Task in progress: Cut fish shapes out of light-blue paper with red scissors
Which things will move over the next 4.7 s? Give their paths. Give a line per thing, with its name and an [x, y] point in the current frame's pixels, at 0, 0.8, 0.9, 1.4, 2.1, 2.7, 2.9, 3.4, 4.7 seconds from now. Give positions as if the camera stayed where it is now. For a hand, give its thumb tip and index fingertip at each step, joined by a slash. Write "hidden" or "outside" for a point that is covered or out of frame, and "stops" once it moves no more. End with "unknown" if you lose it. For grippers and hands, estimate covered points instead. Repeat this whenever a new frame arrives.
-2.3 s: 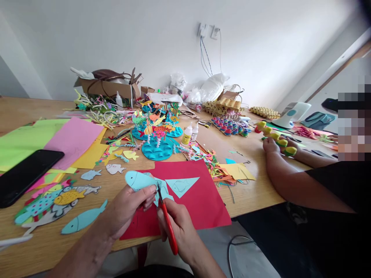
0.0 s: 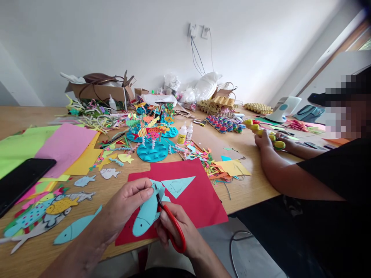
red-handled scissors: [168, 220] [168, 223] [168, 223] [168, 225] [167, 227] [167, 229] [167, 229] [169, 227] [165, 217]
light-blue paper fish cutout: [147, 214] [149, 216] [149, 216] [146, 218] [139, 222] [127, 227] [122, 228] [117, 225] [119, 214]
left hand: [158, 188]/[151, 200] [158, 191]/[151, 205] [157, 191]/[150, 205] [157, 191]/[152, 205] [154, 195]/[148, 206] [149, 203]/[142, 211] [149, 204]/[139, 212] [143, 208]/[130, 212] [143, 196]/[133, 201]
right hand: [160, 210]/[160, 229] [161, 209]/[159, 232] [160, 210]/[158, 232] [159, 210]/[161, 235] [158, 215]/[162, 237] [155, 222]/[165, 242] [154, 222]/[166, 243] [153, 225]/[174, 240] [152, 215]/[169, 228]

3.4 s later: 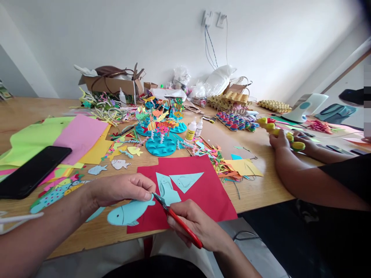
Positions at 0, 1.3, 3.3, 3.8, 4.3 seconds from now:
red-handled scissors: [178, 219] [174, 209] [192, 206] [193, 208] [192, 203]
light-blue paper fish cutout: [130, 212] [131, 203] [100, 201] [96, 204] [96, 204]
light-blue paper scraps: hidden [158, 207] [158, 207] [161, 208] [170, 195]
left hand: [154, 200]/[141, 201] [153, 188]/[144, 191] [106, 200]/[112, 199] [152, 205]/[158, 201] [157, 195]/[155, 202]
right hand: [163, 216]/[182, 233] [161, 206]/[178, 220] [179, 198]/[187, 214] [184, 212]/[195, 213] [186, 206]/[194, 208]

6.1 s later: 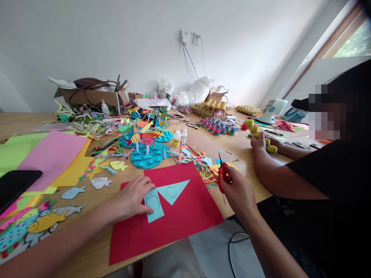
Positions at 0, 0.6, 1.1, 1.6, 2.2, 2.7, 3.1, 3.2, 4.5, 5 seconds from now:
red-handled scissors: [221, 173] [169, 195] [173, 185] [157, 187] [158, 190] [149, 190] [149, 187] [158, 187] [146, 232] [147, 231]
four-sided light-blue paper with fish drawing: [153, 205] [150, 202] [147, 180] [124, 182] [118, 187] [101, 201] [95, 209] [91, 203] [98, 207] [100, 207]
left hand: [150, 209]/[155, 191] [149, 195]/[149, 187] [123, 169]/[128, 166] [136, 190]/[142, 192] [139, 198]/[131, 211] [132, 199]/[124, 212] [130, 200]/[117, 215] [127, 196]/[113, 206] [129, 196]/[123, 208] [131, 196]/[125, 209]
right hand: [216, 176]/[216, 174] [164, 203]/[167, 200] [157, 190]/[163, 186] [138, 193]/[148, 188] [139, 196]/[149, 190] [129, 203]/[140, 192] [129, 196]/[141, 187] [143, 191]/[150, 189] [132, 219]/[137, 236] [133, 218]/[141, 238]

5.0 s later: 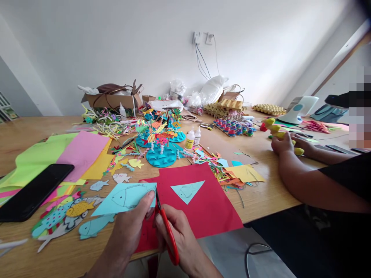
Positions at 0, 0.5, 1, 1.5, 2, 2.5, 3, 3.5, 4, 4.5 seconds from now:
red-handled scissors: [166, 225] [167, 226] [167, 227] [167, 229] [167, 230] [168, 233] [171, 236] [174, 238] [176, 239] [178, 239]
four-sided light-blue paper with fish drawing: [128, 198] [128, 198] [128, 198] [128, 198] [128, 196] [130, 195] [132, 198] [133, 197] [134, 197] [138, 196]
left hand: [151, 191]/[146, 203] [152, 191]/[146, 204] [153, 193]/[142, 211] [154, 195]/[140, 208] [153, 195]/[139, 209] [153, 198]/[138, 209] [157, 201]/[141, 213] [157, 204]/[141, 210] [153, 210]/[137, 214] [152, 214]/[137, 214]
right hand: [154, 212]/[160, 231] [156, 212]/[159, 233] [157, 214]/[159, 233] [156, 216]/[155, 236] [155, 217]/[160, 238] [155, 222]/[164, 242] [160, 223]/[162, 245] [161, 226]/[170, 248] [163, 236]/[180, 249] [164, 235]/[183, 247]

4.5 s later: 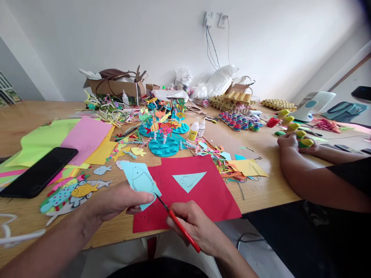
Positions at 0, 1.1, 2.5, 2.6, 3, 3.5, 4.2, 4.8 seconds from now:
four-sided light-blue paper with fish drawing: [141, 181] [150, 170] [154, 171] [154, 171] [155, 172] [154, 173] [153, 174] [154, 181]
left hand: [154, 198]/[139, 198] [156, 187]/[145, 197] [160, 183]/[151, 192] [160, 184]/[151, 192] [159, 185]/[151, 193] [159, 183]/[152, 191] [167, 180]/[157, 191] [171, 183]/[164, 188]
right hand: [165, 219]/[183, 230] [161, 209]/[173, 230] [160, 210]/[175, 227] [161, 211]/[175, 228] [162, 210]/[174, 230] [162, 212]/[178, 228] [169, 205]/[161, 221] [173, 203]/[163, 221]

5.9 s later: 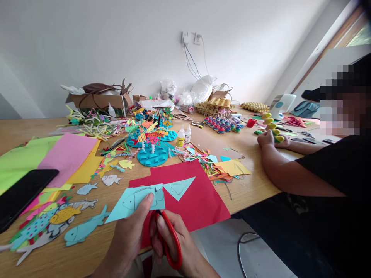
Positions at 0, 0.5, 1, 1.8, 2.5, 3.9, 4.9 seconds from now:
red-handled scissors: [166, 233] [167, 234] [168, 234] [168, 236] [169, 237] [169, 240] [169, 244]
left hand: [151, 192]/[145, 194] [152, 193]/[147, 198] [151, 193]/[147, 192] [153, 197]/[151, 195] [153, 197]/[150, 201] [153, 200]/[144, 212] [152, 198]/[147, 205]
right hand: [159, 216]/[151, 237] [158, 215]/[155, 237] [159, 217]/[158, 239] [158, 217]/[155, 239] [157, 218]/[153, 241] [156, 221]/[152, 244] [157, 225]/[155, 250]

